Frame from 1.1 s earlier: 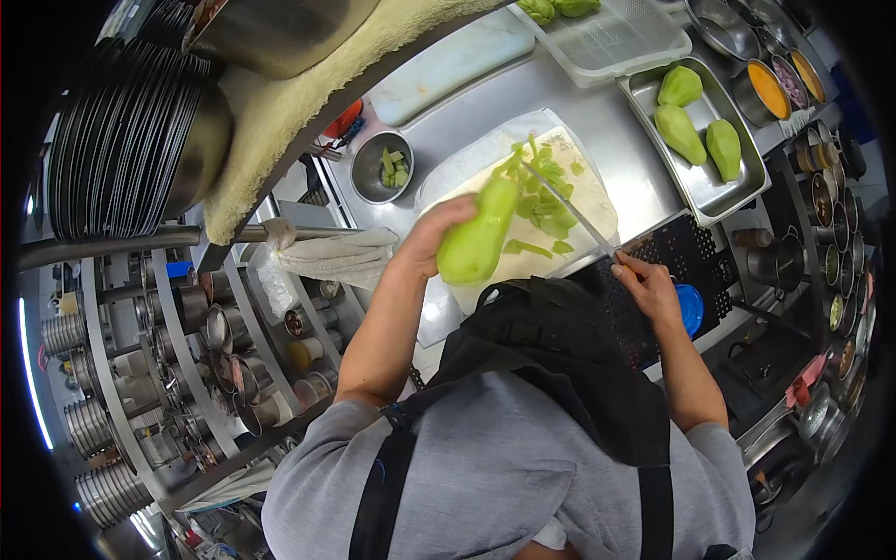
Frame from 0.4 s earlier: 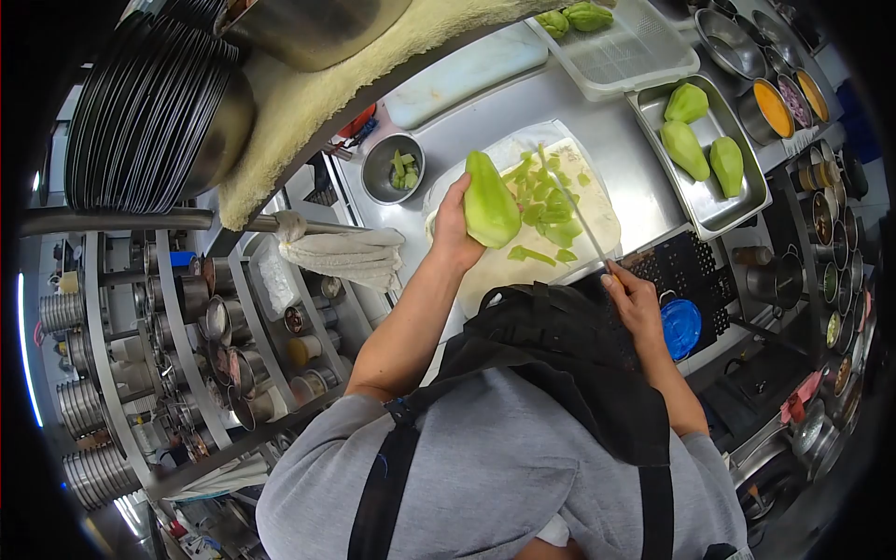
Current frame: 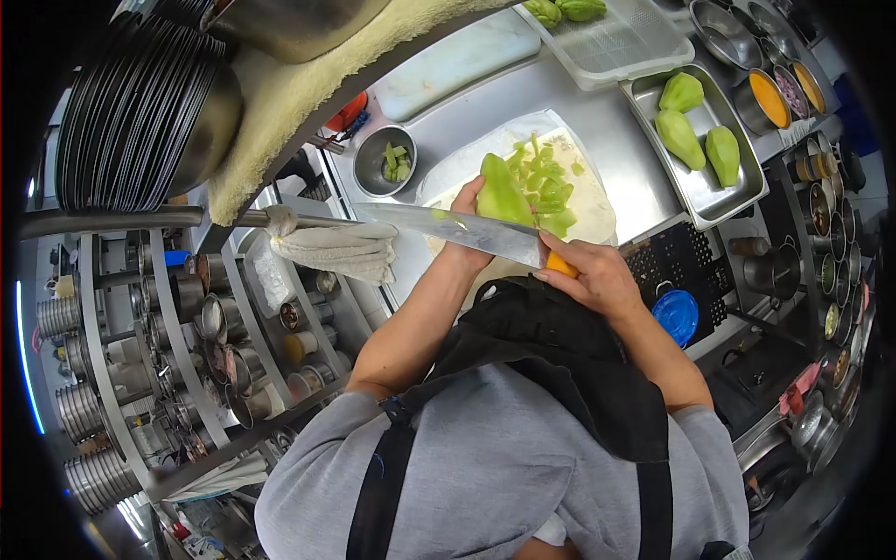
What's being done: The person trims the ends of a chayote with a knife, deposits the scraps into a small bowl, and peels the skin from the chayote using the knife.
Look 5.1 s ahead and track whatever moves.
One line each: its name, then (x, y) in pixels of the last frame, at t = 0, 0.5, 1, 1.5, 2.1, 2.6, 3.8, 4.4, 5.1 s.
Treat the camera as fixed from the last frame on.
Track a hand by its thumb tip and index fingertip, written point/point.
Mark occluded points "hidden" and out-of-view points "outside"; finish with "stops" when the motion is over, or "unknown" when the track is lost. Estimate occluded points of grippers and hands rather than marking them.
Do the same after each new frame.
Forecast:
peeled green chayote: (504, 200) (506, 199) (508, 201) (503, 206) (506, 212) (500, 236) (487, 226) (495, 214) (497, 214)
large knife with orange handle: (483, 235) (488, 230) (495, 225) (501, 214) (496, 220) (521, 215) (539, 216) (503, 231) (503, 235)
left hand: (482, 174)/(515, 173) (483, 175)/(516, 171) (488, 176)/(514, 171) (485, 178)/(512, 173) (490, 182)/(516, 180) (484, 193)/(511, 191) (471, 192)/(507, 195) (480, 187)/(511, 187) (484, 189)/(511, 191)
right hand: (543, 274)/(545, 228) (547, 266)/(550, 224) (553, 259)/(555, 225) (555, 250)/(557, 220) (549, 256)/(550, 227) (570, 250)/(573, 225) (579, 258)/(582, 239) (558, 265)/(559, 231) (559, 267)/(559, 239)

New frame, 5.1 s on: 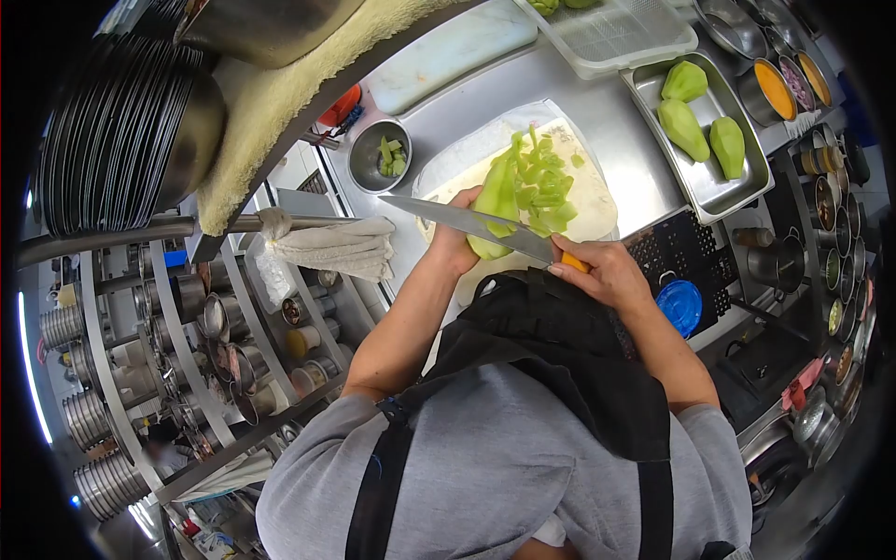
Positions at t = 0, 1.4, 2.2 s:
large knife with orange handle: (500, 232) (542, 199) (530, 180)
left hand: (480, 184)/(508, 186) (491, 237)/(465, 187) (482, 238)/(468, 188)
right hand: (557, 265)/(557, 236) (545, 228)/(551, 187) (524, 200)/(539, 163)

